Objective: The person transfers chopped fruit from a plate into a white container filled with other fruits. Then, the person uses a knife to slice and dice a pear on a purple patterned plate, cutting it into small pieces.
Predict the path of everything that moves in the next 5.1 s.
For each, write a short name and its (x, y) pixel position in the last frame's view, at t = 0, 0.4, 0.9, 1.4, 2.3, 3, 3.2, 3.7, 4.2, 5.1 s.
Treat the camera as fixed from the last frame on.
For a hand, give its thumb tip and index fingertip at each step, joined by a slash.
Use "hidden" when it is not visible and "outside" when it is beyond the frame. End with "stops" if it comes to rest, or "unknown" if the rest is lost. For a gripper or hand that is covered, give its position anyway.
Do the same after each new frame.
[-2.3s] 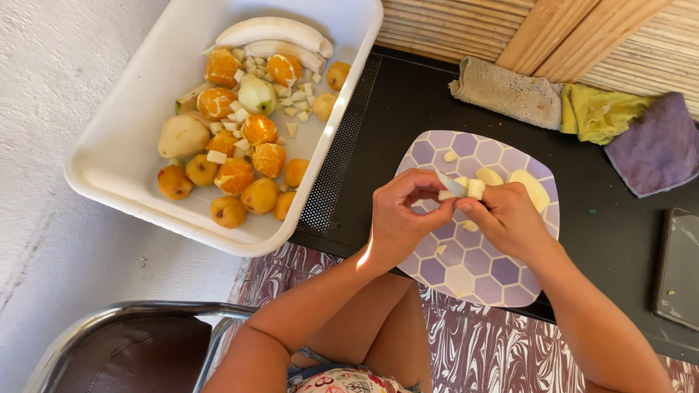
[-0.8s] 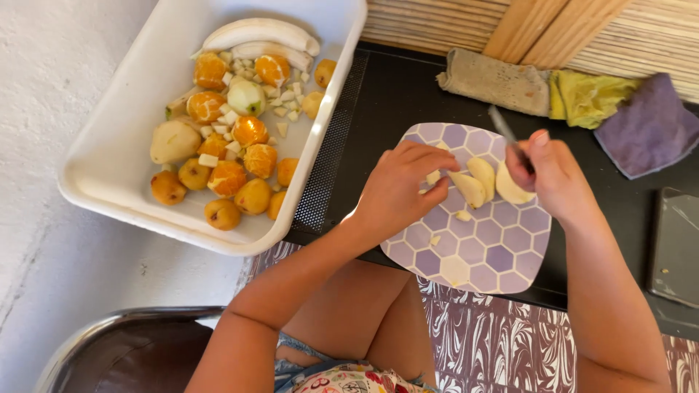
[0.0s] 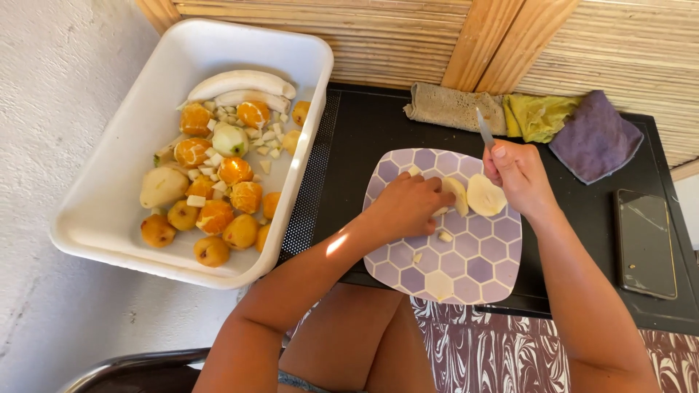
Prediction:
small paring knife: (487, 135) (490, 146) (480, 158) (470, 164) (493, 135) (501, 103) (508, 103) (456, 159) (478, 148) (441, 160)
peeled pear wedge: (454, 194) (452, 182) (446, 186) (441, 186) (418, 205) (410, 216) (416, 196) (436, 187) (441, 162) (417, 164)
left hand: (431, 221)/(447, 204) (462, 184)/(464, 158) (461, 192)/(462, 163) (459, 190)/(462, 166) (430, 207)/(440, 199) (429, 216)/(436, 206) (433, 195)/(438, 182) (445, 193)/(452, 165) (460, 179)/(459, 147) (455, 175)/(439, 135)
right hand: (496, 141)/(494, 179) (466, 197)/(489, 173) (460, 183)/(485, 183) (469, 179)/(483, 192) (516, 133)/(507, 169) (505, 107)/(528, 143) (498, 109)/(523, 126) (447, 234)/(471, 179) (447, 177)/(483, 166) (437, 178)/(458, 184)

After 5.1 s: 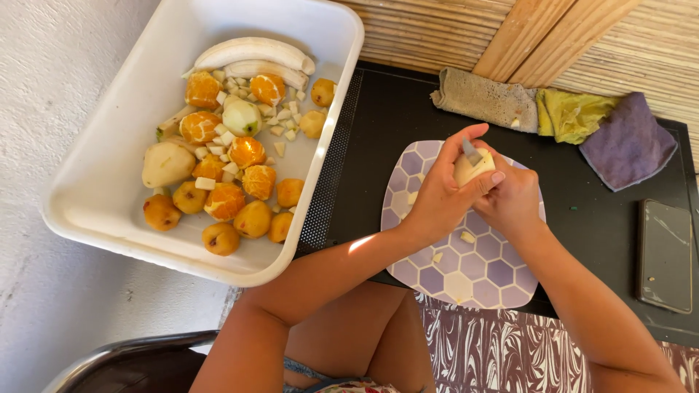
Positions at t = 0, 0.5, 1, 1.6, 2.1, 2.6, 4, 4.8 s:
small paring knife: (473, 155) (452, 171) (478, 186) (496, 172) (539, 157) (550, 117) (488, 150) (500, 150)
peeled pear wedge: (473, 167) (471, 160) (468, 163) (468, 169) (516, 150) (476, 133) (488, 163) (479, 164)
left hand: (496, 177)/(479, 130) (438, 138)/(482, 115) (476, 157)/(492, 141) (485, 174)/(501, 148) (483, 192)/(488, 163) (468, 143)/(467, 134) (495, 183)/(477, 132) (489, 175)/(493, 161)
right hand: (467, 174)/(488, 183) (461, 182)/(480, 202) (464, 212)/(476, 191) (489, 175)/(489, 162) (510, 155)/(509, 148) (518, 134)/(538, 145) (486, 173)/(505, 185) (484, 173)/(496, 200)

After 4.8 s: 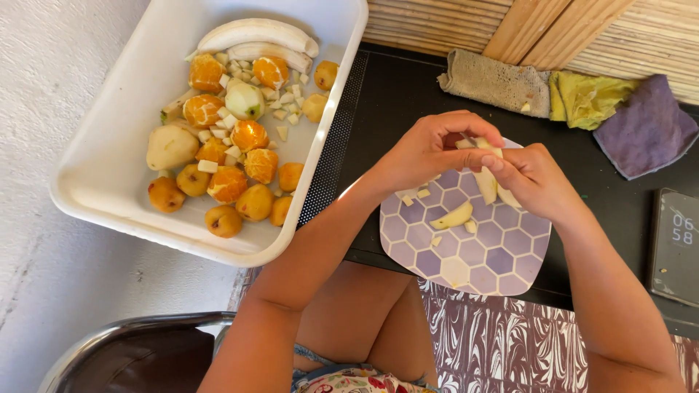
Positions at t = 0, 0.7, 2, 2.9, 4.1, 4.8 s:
small paring knife: (507, 135) (517, 135) (489, 144) (514, 133) (491, 152) (492, 147)
peeled pear wedge: (485, 150) (498, 156) (493, 153) (455, 146) (493, 168) (491, 169)
left hand: (493, 160)/(499, 146) (493, 147)/(504, 143) (486, 156)/(483, 149) (474, 147)/(462, 134) (481, 172)/(478, 158) (486, 175)/(485, 159)
right hand: (490, 158)/(502, 187) (495, 170)/(524, 158) (490, 159)/(494, 169) (509, 162)/(519, 164) (479, 183)/(504, 171) (477, 187)/(506, 175)

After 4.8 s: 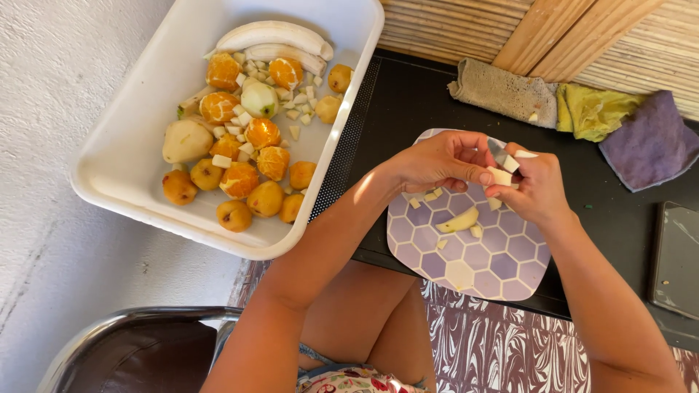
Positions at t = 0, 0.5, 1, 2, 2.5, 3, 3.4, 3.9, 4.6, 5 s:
small paring knife: (499, 154) (489, 166) (514, 178) (539, 142) (510, 155) (499, 144) (474, 149) (493, 149) (523, 149) (498, 154)
peeled pear slice: (459, 222) (459, 222) (459, 222) (489, 213) (500, 175) (506, 158) (499, 156) (483, 156) (497, 174) (481, 176)
left hand: (493, 181)/(493, 166) (492, 172)/(495, 162) (476, 199)/(472, 179) (462, 220)/(466, 211) (477, 181)/(483, 170) (504, 176)/(505, 151) (509, 167)/(514, 155) (506, 174)/(527, 156) (499, 166)/(495, 159) (492, 167)/(497, 155)
right hand: (484, 193)/(512, 182) (492, 177)/(510, 193) (522, 157)/(543, 194) (560, 158)/(552, 172) (487, 196)/(538, 172) (487, 181)/(515, 168) (486, 177)/(503, 182) (523, 165)/(531, 193) (493, 183)/(529, 173) (495, 171)/(515, 182)

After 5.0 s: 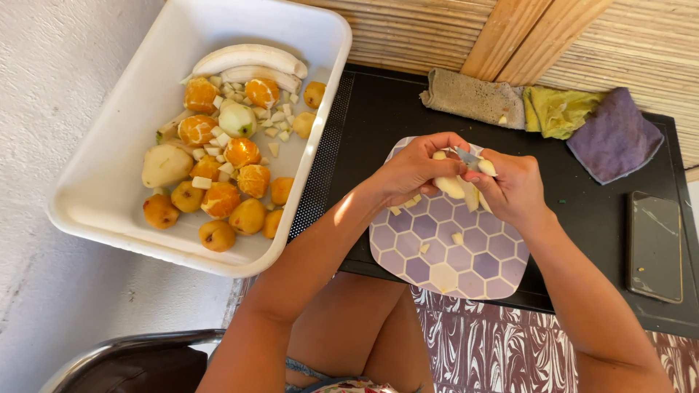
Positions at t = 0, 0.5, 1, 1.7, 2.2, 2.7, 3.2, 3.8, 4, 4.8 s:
small paring knife: (469, 158) (473, 168) (470, 156) (486, 151) (492, 150) (469, 171) (470, 163) (478, 172) (474, 166) (463, 171)
peeled pear slice: (452, 180) (437, 145) (455, 185) (430, 178) (460, 165) (468, 166) (468, 180) (466, 180) (473, 189) (471, 191)
left hand: (464, 171)/(468, 159) (447, 139)/(444, 131) (469, 180)/(464, 170) (452, 180)/(450, 168) (466, 170)/(466, 156) (462, 175)/(460, 155) (462, 188)/(460, 167) (458, 182)/(456, 163) (459, 192)/(459, 173) (460, 197)/(463, 179)
right hand: (466, 174)/(488, 183) (451, 208)/(493, 180) (458, 182)/(479, 180) (470, 185)/(493, 170) (469, 187)/(488, 172) (465, 185)/(489, 189) (454, 205)/(489, 184) (463, 212)/(499, 188) (451, 216)/(492, 184) (450, 211)/(486, 190)

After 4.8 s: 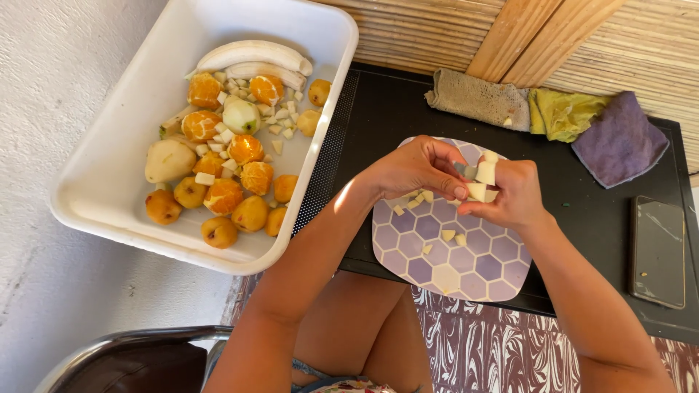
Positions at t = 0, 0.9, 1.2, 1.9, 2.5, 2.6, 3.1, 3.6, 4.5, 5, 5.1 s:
small paring knife: (467, 171) (545, 167) (557, 153) (509, 131) (484, 135) (481, 136) (453, 140) (480, 154) (470, 137) hidden hidden
peeled pear wedge: (474, 194) (474, 194) (467, 196) (481, 148) (483, 153) (481, 154) (473, 146) (480, 141) (477, 149) (472, 144) (475, 144)
left hand: (464, 197)/(467, 180) (469, 180)/(479, 165) (448, 190)/(469, 190) (483, 159)/(481, 131) (491, 161)/(489, 129) (489, 162)/(489, 130) (484, 151)/(493, 128) (479, 157)/(483, 137) (481, 153)/(481, 131) (480, 144)/(492, 134) (480, 145)/(493, 130)
right hand: (453, 211)/(490, 191) (566, 148)/(541, 181) (587, 133)/(547, 165) (473, 175)/(507, 158) (471, 162)/(510, 164) (474, 161)/(510, 166) (471, 159)/(498, 185) (492, 145)/(514, 182) (475, 160)/(500, 170) (473, 163)/(493, 189) (475, 162)/(493, 190)

